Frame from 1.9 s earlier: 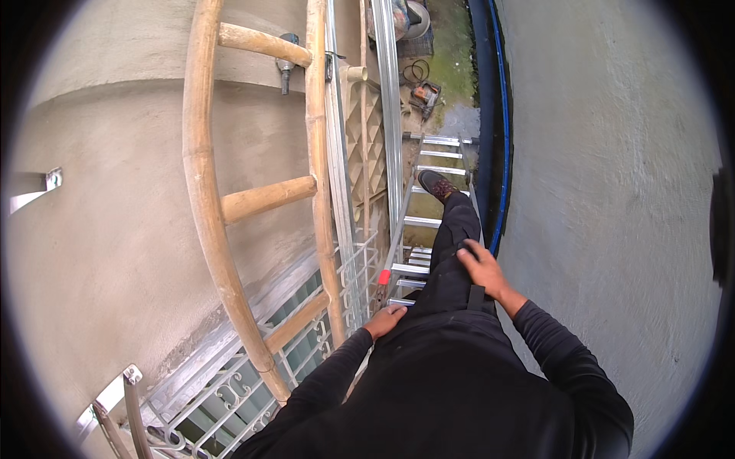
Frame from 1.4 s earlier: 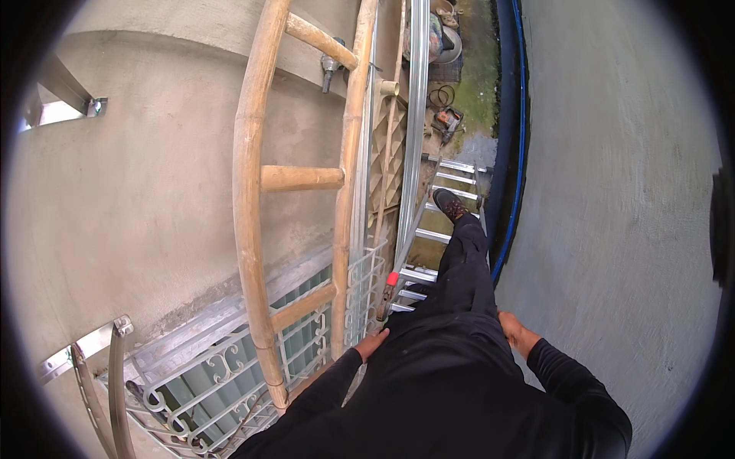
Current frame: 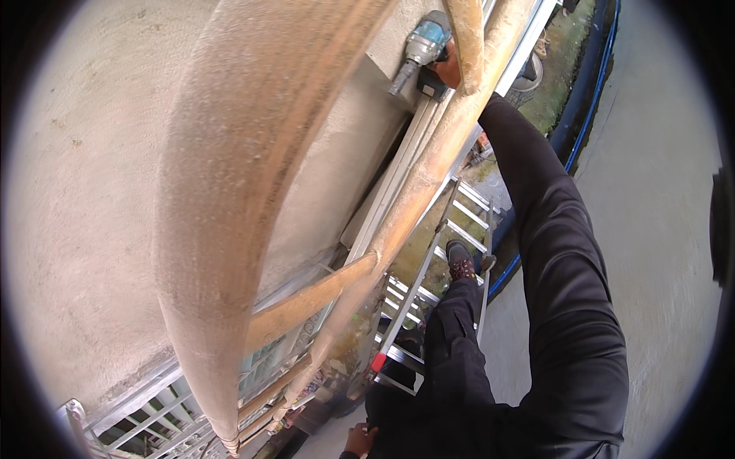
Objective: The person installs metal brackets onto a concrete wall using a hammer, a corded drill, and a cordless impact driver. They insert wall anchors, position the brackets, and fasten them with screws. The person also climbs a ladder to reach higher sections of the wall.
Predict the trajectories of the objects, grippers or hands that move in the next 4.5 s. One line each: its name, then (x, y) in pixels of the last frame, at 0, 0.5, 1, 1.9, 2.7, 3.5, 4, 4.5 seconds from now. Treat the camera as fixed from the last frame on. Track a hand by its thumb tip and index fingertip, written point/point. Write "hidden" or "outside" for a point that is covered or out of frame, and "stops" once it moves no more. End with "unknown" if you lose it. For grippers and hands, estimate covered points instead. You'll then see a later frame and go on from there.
blue and black cordless impact driver: (430, 46) (474, 111) (563, 246) hidden hidden hidden hidden hidden
left hand: (378, 426)/(366, 418) (365, 420)/(361, 407) (350, 400)/(343, 396) outside unknown
right hand: (432, 69)/(433, 53) (458, 103)/(464, 89) (529, 233)/(535, 228) unknown

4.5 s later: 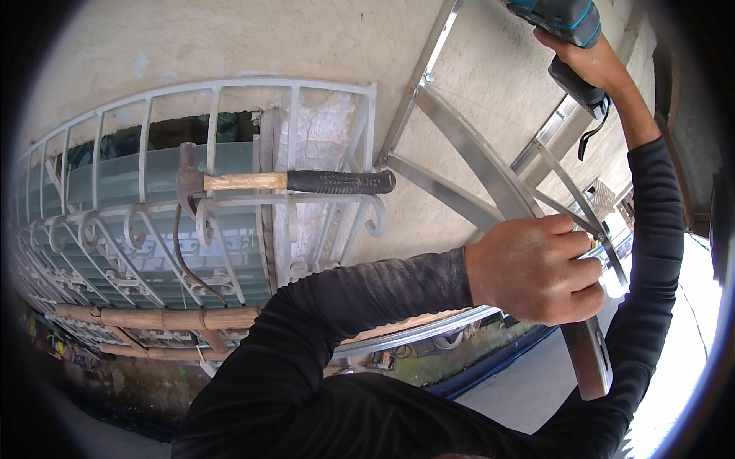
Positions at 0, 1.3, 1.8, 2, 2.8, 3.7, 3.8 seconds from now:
blue and black cordless impact driver: (560, 21) (583, 85) (575, 45) stops
left hand: (578, 289)/(575, 288) (548, 256)/(546, 245) stops
right hand: (541, 37)/(537, 5) (541, 34)/(529, 3) (538, 30)/(526, 10) (541, 33)/(528, 12) (541, 29)/outside (538, 29)/(520, 2) (540, 32)/(522, 5)

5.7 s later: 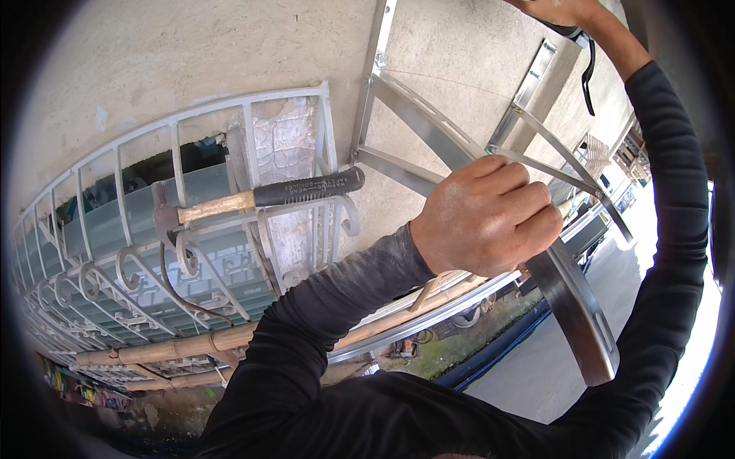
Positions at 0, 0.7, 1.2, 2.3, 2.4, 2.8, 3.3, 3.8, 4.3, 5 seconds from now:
blue and black cordless impact driver: (565, 31) outside outside outside outside outside outside outside (595, 88) (589, 245)
left hand: (533, 218)/(532, 218) (533, 213)/(532, 214) (534, 215)/(532, 214) (535, 215)/(533, 214) (535, 214)/(533, 214) (524, 209)/(533, 206) (519, 206)/(532, 203) (517, 205)/(533, 200) (524, 201)/(532, 202) (496, 203)/(526, 178)
right hand: outside outside outside outside outside outside (472, 5)/outside outside (574, 103)/(551, 67) (553, 234)/(570, 199)

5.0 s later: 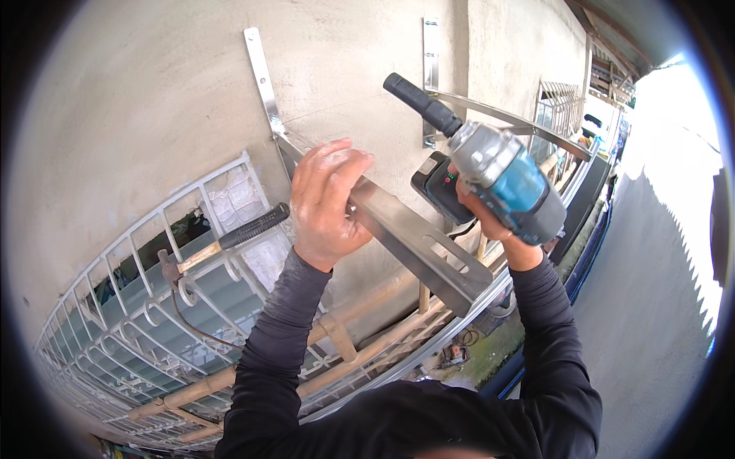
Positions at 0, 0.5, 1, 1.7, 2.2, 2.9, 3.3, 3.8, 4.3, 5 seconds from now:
blue and black cordless impact driver: (505, 184) (481, 314) (408, 362) (379, 369) (384, 375) (504, 276) (451, 135) (349, 102) (329, 110) (337, 97)
left hand: (376, 189)/(368, 159) (376, 269)/(351, 231) (379, 264)/(400, 255) (350, 272)/(365, 246) (348, 276)/(370, 242) (372, 287)/(329, 234) (418, 199)/(399, 164) (389, 194)/(379, 174) (395, 195)/(373, 183) (380, 196)/(360, 180)
right hand: (457, 191)/(461, 152) (467, 285)/(490, 248) (419, 350)/(405, 325) (400, 353)/(376, 332) (396, 360)/(379, 335) (470, 272)/(474, 261) (420, 170)/(419, 157) (349, 130)/(342, 106) (348, 130)/(292, 99) (342, 128)/(329, 109)

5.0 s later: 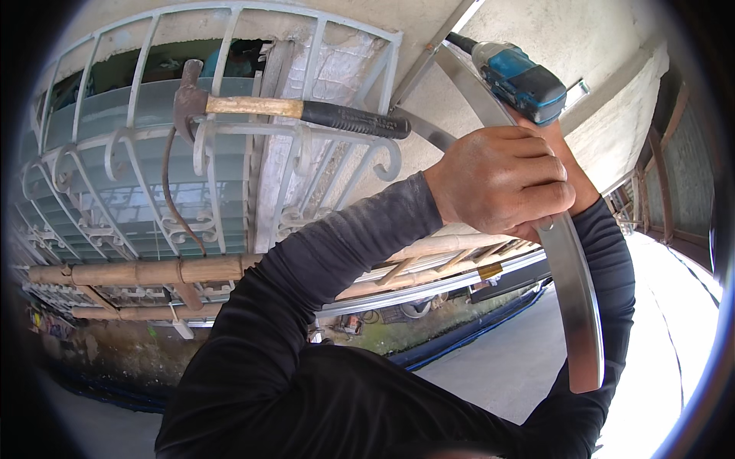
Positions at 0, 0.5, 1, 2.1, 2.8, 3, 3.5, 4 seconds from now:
left hand: (552, 218)/(560, 199) (557, 215)/(563, 201) (560, 224)/(567, 204) (563, 218)/(569, 206) stops
right hand: (499, 104)/(500, 78) (504, 100)/(496, 47) (504, 111)/(498, 46) (512, 111)/(499, 48) (509, 124)/(491, 54) (509, 126)/(491, 57) (510, 125)/(491, 58) (508, 119)/(492, 59)

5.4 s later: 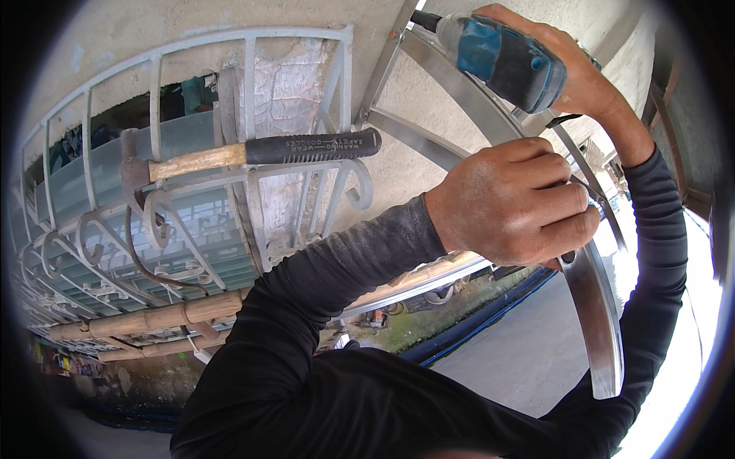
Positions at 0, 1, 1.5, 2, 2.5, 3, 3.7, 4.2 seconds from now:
right hand: (497, 122)/(469, 38) (494, 119)/(467, 33) (503, 124)/(467, 35) (502, 114)/(467, 34) (504, 125)/(472, 34) (497, 102)/(467, 32) (504, 119)/(475, 36) (503, 98)/(472, 35)

